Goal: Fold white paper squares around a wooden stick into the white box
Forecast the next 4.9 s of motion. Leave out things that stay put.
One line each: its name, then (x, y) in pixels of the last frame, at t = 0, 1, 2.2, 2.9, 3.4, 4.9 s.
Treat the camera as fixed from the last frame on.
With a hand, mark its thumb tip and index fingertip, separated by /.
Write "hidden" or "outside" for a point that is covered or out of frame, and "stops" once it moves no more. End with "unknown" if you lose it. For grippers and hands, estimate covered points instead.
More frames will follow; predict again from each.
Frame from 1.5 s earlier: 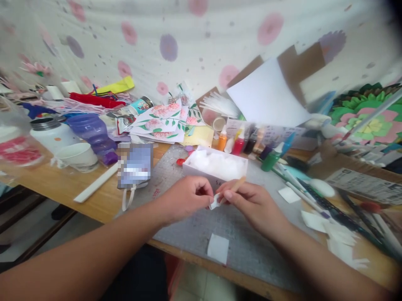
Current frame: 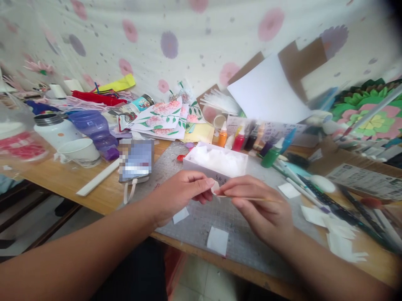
thin wooden stick: (249, 199) (253, 185) (253, 184) (251, 185) (249, 186) (272, 160)
white paper square: (214, 188) (220, 190) (220, 193) (220, 194) (218, 195) (213, 179)
left hand: (216, 183)/(213, 197) (222, 189)/(217, 196) (223, 195)/(218, 201) (222, 194)/(219, 199) (219, 193)/(216, 197) (212, 180)/(208, 186)
right hand: (234, 197)/(222, 198) (241, 187)/(234, 190) (240, 187)/(234, 194) (236, 187)/(231, 197) (236, 190)/(230, 197) (255, 159)/(250, 159)

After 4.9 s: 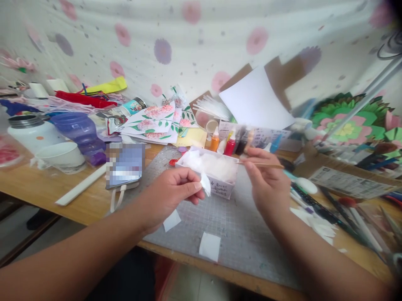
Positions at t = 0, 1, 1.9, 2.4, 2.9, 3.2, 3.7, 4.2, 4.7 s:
thin wooden stick: (260, 165) (248, 184) (240, 189) (246, 172) (244, 170) (244, 172) (247, 170) (251, 167) (256, 164)
white paper square: (205, 184) (213, 192) (212, 207) (200, 200) (199, 206) stops
left hand: (204, 185)/(200, 191) (210, 194)/(207, 199) (218, 200)/(214, 201) (208, 189)/(202, 194) (203, 193)/(207, 186) (206, 191)/(217, 174) (208, 194)/(217, 180) (210, 194)/(217, 180) (220, 179)/(213, 160)
right hand: (245, 164)/(241, 164) (233, 187)/(227, 191) (230, 193)/(222, 194) (235, 174)/(232, 176) (234, 172)/(229, 175) (233, 173)/(228, 177) (229, 175)/(225, 176) (227, 174)/(224, 176) (246, 164)/(239, 172)

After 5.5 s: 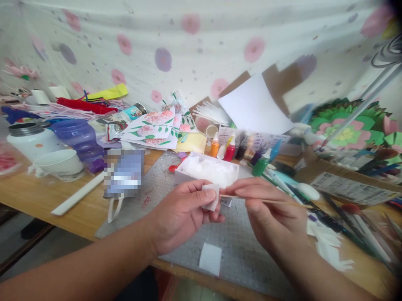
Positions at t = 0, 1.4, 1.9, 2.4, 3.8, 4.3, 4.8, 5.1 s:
thin wooden stick: (254, 200) (258, 205) (258, 203) (256, 204) (243, 171) (258, 169) (258, 172) (257, 175)
white paper square: (211, 196) (211, 193) (211, 192) (209, 189) (199, 211) stops
left hand: (221, 192)/(217, 199) (222, 189)/(219, 198) (224, 191)/(218, 196) (222, 191)/(216, 191) (191, 165)/(192, 156) unknown
right hand: (243, 204)/(239, 196) (239, 207)/(230, 202) (237, 203)/(228, 200) (233, 203)/(225, 200) (235, 167)/(233, 171) (245, 168)/(241, 169) (246, 170)/(242, 172) (243, 173)/(239, 176)

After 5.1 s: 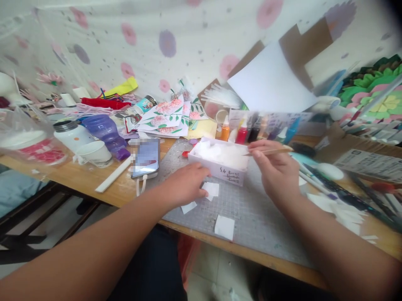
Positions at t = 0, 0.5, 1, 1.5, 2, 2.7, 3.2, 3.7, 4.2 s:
thin wooden stick: (268, 152) (269, 159) (275, 167) (273, 172) (272, 171) (262, 177) (257, 180) (275, 176) (278, 176)
white paper square: (212, 189) (213, 179) (221, 179) (221, 185) (221, 185) (220, 187) (216, 182) (219, 179) (222, 185)
left hand: (205, 193)/(210, 182) (216, 184)/(210, 183) (227, 177)/(223, 183) (231, 185)/(226, 194) (229, 181)/(225, 189) (231, 186)/(224, 192) (225, 188)/(223, 190) (227, 182)/(224, 186) (228, 187)/(221, 192)
right hand: (254, 152)/(250, 155) (253, 157)/(247, 159) (259, 173)/(253, 166) (255, 178)/(247, 173) (255, 177)/(249, 172) (253, 185)/(246, 177) (244, 183)/(236, 181) (243, 179)/(239, 177) (252, 183)/(248, 176)

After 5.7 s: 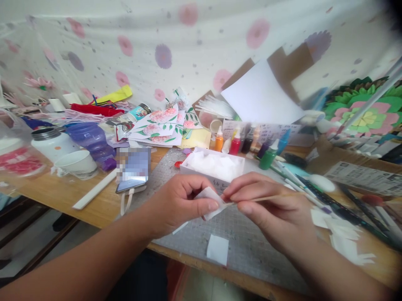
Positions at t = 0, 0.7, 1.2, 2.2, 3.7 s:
thin wooden stick: (252, 201) (257, 181) (249, 177) (250, 156) hidden
white paper square: (211, 203) (219, 185) (219, 184) hidden hidden
left hand: (222, 204)/(213, 209) (204, 180)/(200, 186) (222, 190)/(217, 190) (200, 161)/(204, 157) (223, 173)/(217, 172)
right hand: (236, 203)/(229, 205) (236, 180)/(232, 186) (230, 178)/(227, 185) (246, 155)/(239, 160) unknown

